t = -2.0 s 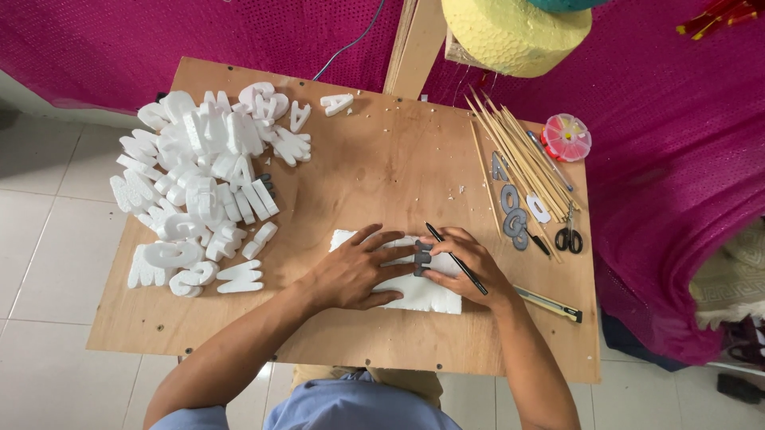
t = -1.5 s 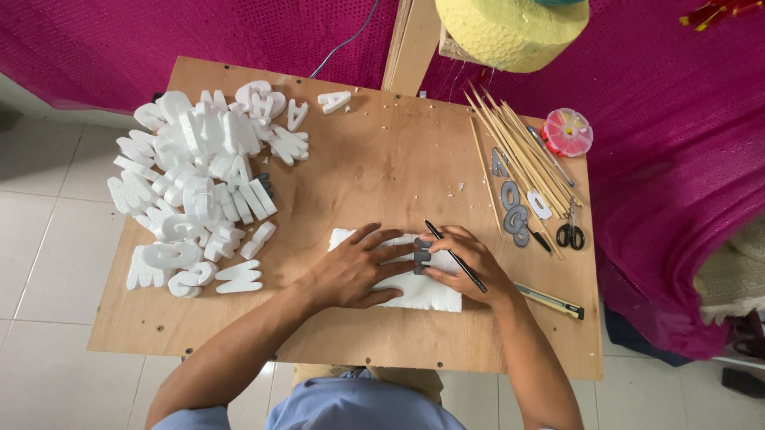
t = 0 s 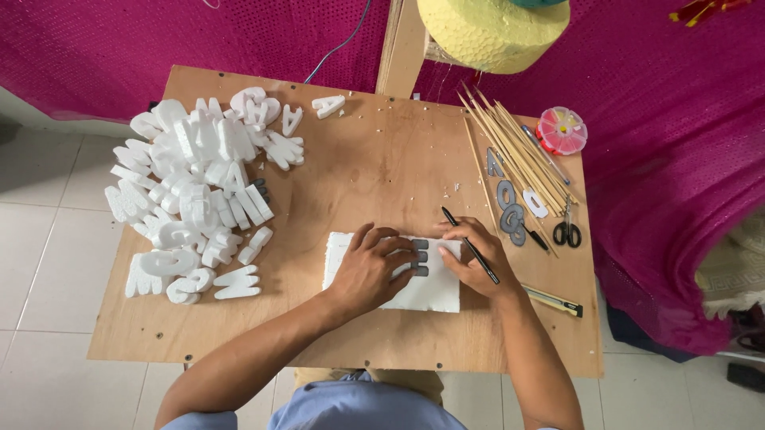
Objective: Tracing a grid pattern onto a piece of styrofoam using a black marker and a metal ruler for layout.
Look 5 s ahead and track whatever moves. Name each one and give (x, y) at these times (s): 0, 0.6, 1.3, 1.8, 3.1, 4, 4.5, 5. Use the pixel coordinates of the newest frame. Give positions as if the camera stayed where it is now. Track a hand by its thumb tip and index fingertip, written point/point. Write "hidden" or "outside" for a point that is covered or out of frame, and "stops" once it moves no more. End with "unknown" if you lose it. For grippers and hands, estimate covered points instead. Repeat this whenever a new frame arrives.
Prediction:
black marker pen: (471, 246) (453, 252) (455, 252) (454, 251) (488, 241) (452, 246) (453, 245) (482, 230)
right hand: (440, 251)/(444, 240) (423, 255)/(431, 251) (424, 256)/(430, 252) (425, 256)/(430, 249) (458, 238)/(449, 237) (427, 251)/(426, 261) (427, 250)/(426, 261) (459, 230)/(447, 241)

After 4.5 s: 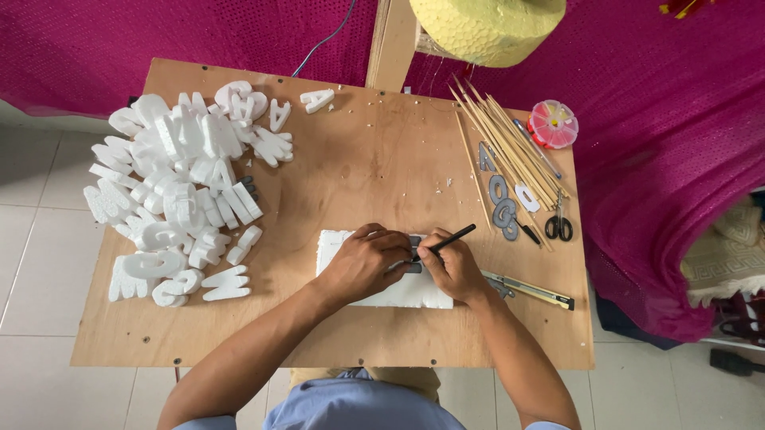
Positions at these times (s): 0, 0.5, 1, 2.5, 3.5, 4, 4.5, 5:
black marker pen: (446, 241) (475, 226) (466, 231) (450, 237) stops
right hand: (420, 247)/(419, 258) (452, 226)/(440, 237) (441, 233)/(434, 244) (425, 242)/(425, 255) stops

